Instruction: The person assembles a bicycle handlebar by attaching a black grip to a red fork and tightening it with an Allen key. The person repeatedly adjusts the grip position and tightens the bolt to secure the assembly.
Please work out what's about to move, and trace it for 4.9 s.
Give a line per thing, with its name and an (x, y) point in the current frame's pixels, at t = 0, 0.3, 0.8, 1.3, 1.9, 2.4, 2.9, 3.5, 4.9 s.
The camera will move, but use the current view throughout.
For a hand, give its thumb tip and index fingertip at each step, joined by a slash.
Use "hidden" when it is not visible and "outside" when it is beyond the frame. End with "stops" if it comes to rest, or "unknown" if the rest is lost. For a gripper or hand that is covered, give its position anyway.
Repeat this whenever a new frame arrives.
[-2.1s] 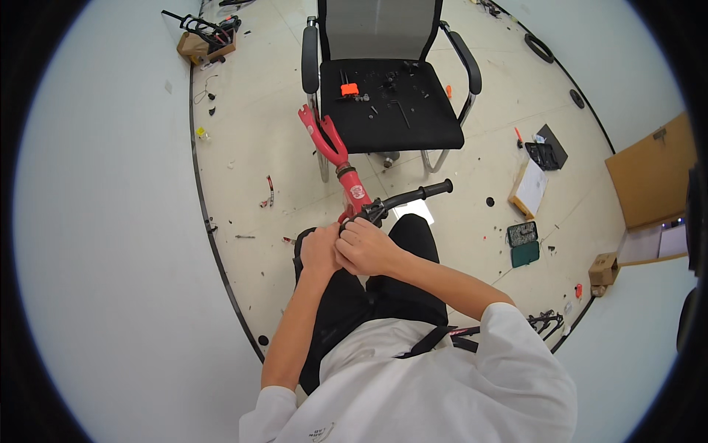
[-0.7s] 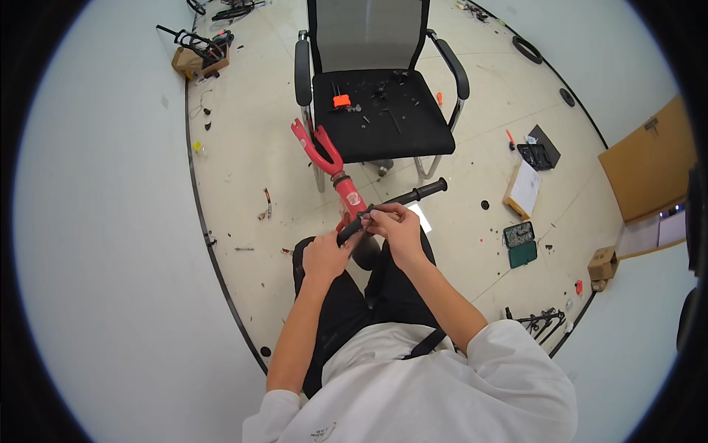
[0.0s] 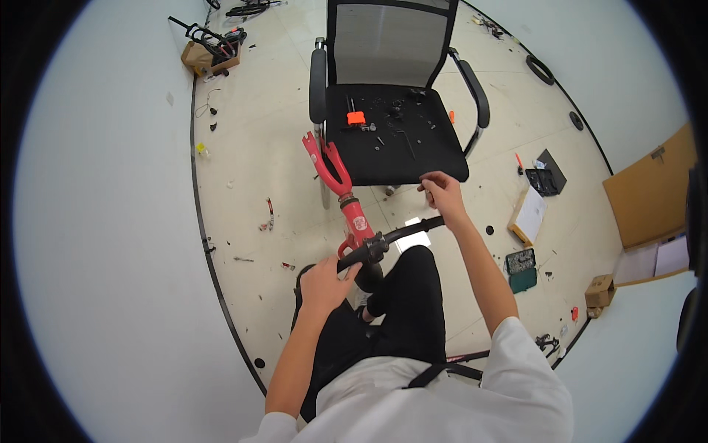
red bicycle fork and frame with black handlebar: (357, 220) (350, 211) (347, 221) (349, 211) (367, 242) (374, 256) (370, 251) (367, 245) (368, 242)
long metal Allen key: hidden hidden hidden (380, 192) (395, 248) (400, 271) hidden hidden hidden
left hand: (359, 266)/(336, 273) (346, 257)/(327, 260) (337, 267)/(322, 259) (341, 256)/(327, 262) (368, 289)/(346, 293) (376, 306)/(353, 305) (376, 301)/(355, 304) (370, 292)/(347, 299) (369, 287)/(349, 292)
right hand: (424, 183)/(420, 181) (399, 143)/(400, 137) (389, 124)/(389, 123) (384, 195)/(381, 189) (401, 253)/(398, 248) (405, 275)/(403, 270) (393, 272)/(401, 265) (392, 262)/(394, 254) (395, 251)/(396, 249)

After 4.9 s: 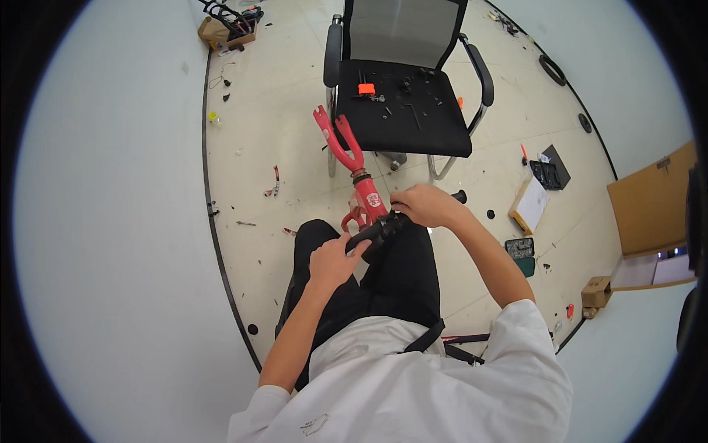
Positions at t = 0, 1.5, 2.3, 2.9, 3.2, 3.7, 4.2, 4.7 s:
long metal Allen key: hidden hidden hidden (390, 205) (409, 215) (394, 206) (381, 197) (413, 213)
left hand: (369, 241)/(348, 247) (371, 239)/(350, 233) (392, 224)/(380, 210) (390, 212)/(386, 209) (396, 209)/(390, 208) (381, 221)/(382, 206) (394, 209)/(381, 209) (390, 203)/(379, 205)
right hand: (396, 207)/(397, 206) (388, 215)/(395, 210) (385, 213)/(398, 212) (393, 210)/(398, 198) (429, 235)/(426, 226) (353, 241)/(350, 232) (347, 172)/(352, 169) (425, 225)/(428, 224)

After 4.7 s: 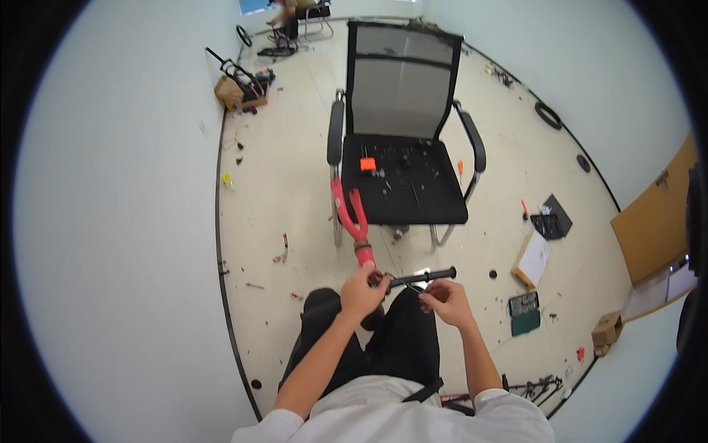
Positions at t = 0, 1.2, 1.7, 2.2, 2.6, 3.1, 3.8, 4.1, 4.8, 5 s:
red bicycle fork and frame with black handlebar: (366, 259) (368, 271) (368, 269) (370, 276) stops
long metal Allen key: (409, 286) (383, 264) (407, 299) (386, 277) (411, 304) (389, 277) (398, 293) (403, 302) (395, 280) (414, 273)
left hand: (388, 277)/(378, 279) (362, 310)/(352, 307) (362, 309)/(354, 304) (365, 316)/(355, 310) (366, 316)/(357, 309) (368, 321)/(360, 314) (367, 322)/(358, 316) (370, 317)/(361, 309) (372, 319)/(364, 314) (372, 320)/(362, 316)
right hand: (421, 296)/(424, 295) (371, 243)/(376, 245) (416, 316)/(418, 313) (361, 249)/(367, 248) (429, 321)/(426, 319) (381, 263)/(389, 264) (379, 291)/(382, 290) (408, 317)/(418, 320) (379, 264)/(386, 262) (416, 257)/(422, 254)

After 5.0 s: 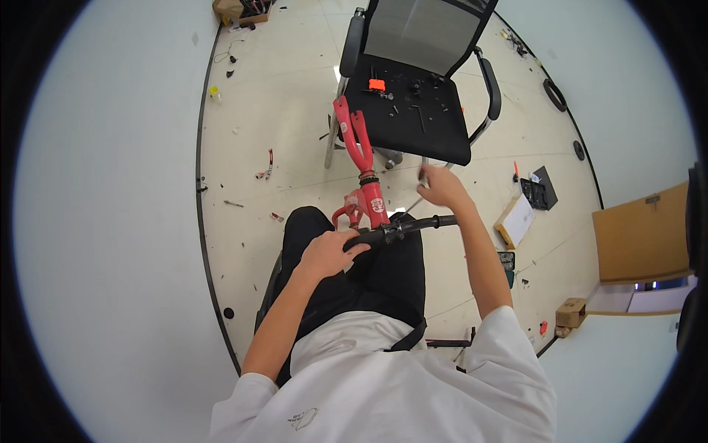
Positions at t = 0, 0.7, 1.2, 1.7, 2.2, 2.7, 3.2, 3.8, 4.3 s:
long metal Allen key: (414, 204) (379, 255) (370, 252) (417, 210) (399, 244) (393, 198) (392, 205) (401, 211) (392, 250)
right hand: (420, 187)/(425, 185) (385, 248)/(386, 222) (382, 253)/(389, 232) (431, 196)/(436, 194) (396, 278)/(404, 273) (407, 175)/(408, 173) (403, 178)/(388, 170) (417, 196)/(416, 195) (388, 287)/(386, 277)

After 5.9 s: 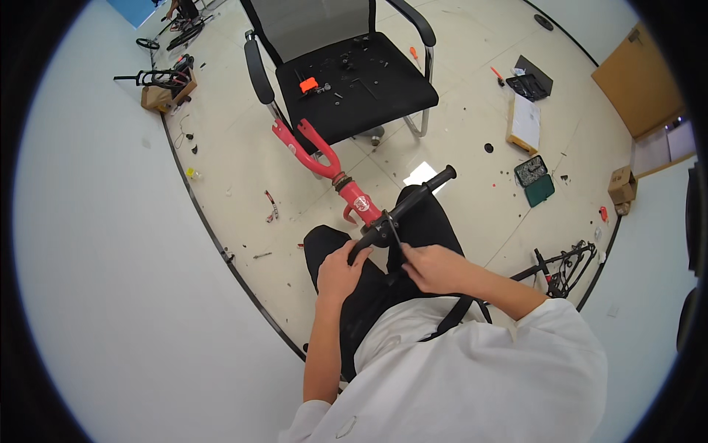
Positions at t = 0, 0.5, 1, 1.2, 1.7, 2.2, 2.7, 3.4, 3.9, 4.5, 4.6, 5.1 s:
red bicycle fork and frame with black handlebar: (358, 202) (348, 186) (366, 193) (372, 191) (361, 190) (356, 194) (357, 194) (355, 192) (353, 192) (352, 188) (352, 188) (360, 197)
long metal Allen key: (395, 234) (396, 204) (396, 175) (409, 181) (415, 189) (407, 199) (405, 204) (386, 209) (379, 207) hidden hidden hidden
left hand: (370, 249)/(357, 245) (371, 245)/(359, 243) (377, 236)/(364, 236) (381, 235)/(367, 233) (376, 234)/(362, 234) (372, 239)/(361, 243) (374, 238)/(358, 254) (370, 235)/(356, 249) (367, 237)/(352, 249) (374, 236)/(358, 246) (377, 237)/(360, 248) (382, 238)/(363, 252)
right hand: (406, 268)/(413, 256) (348, 236)/(345, 220) (390, 151)/(394, 154) (413, 153)/(415, 157) (433, 175)/(435, 182) (427, 197)/(438, 204) (418, 214)/(437, 224) (411, 247)/(398, 232) (396, 247)/(394, 230) (364, 230)/(372, 211) (358, 224)/(367, 209) (346, 182)/(361, 179)

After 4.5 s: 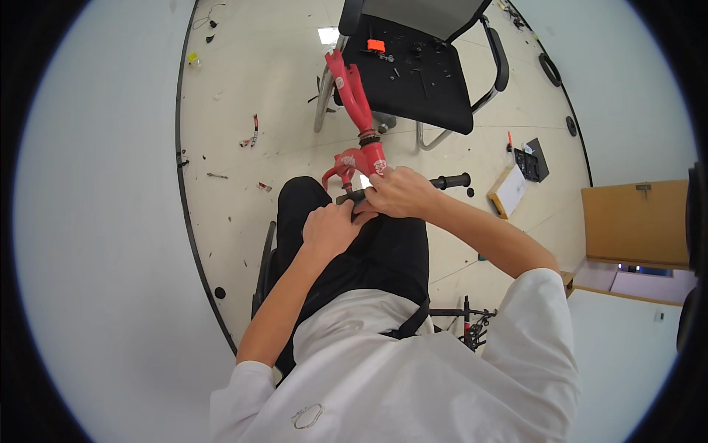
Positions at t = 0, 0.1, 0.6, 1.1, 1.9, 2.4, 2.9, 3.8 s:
red bicycle fork and frame with black handlebar: (375, 159) (375, 159) (379, 171) (379, 175) (378, 176) (379, 177) (377, 175) (373, 170)
long metal Allen key: hidden hidden hidden (397, 182) (410, 186) (413, 191) (410, 190) (403, 177)
left hand: (373, 214)/(346, 216) (376, 217)/(347, 219) (381, 221)/(350, 224) (379, 227)/(349, 229) (376, 229)/(348, 234) (375, 228)/(347, 236) (378, 227)/(350, 235) (369, 218)/(335, 222)
right hand: (367, 204)/(385, 191) (364, 195)/(381, 186) (374, 151)/(387, 156) (379, 140)/(387, 159) (433, 145)/(431, 160) (426, 150)/(429, 164) (414, 145)/(422, 156) (412, 141)/(415, 155)

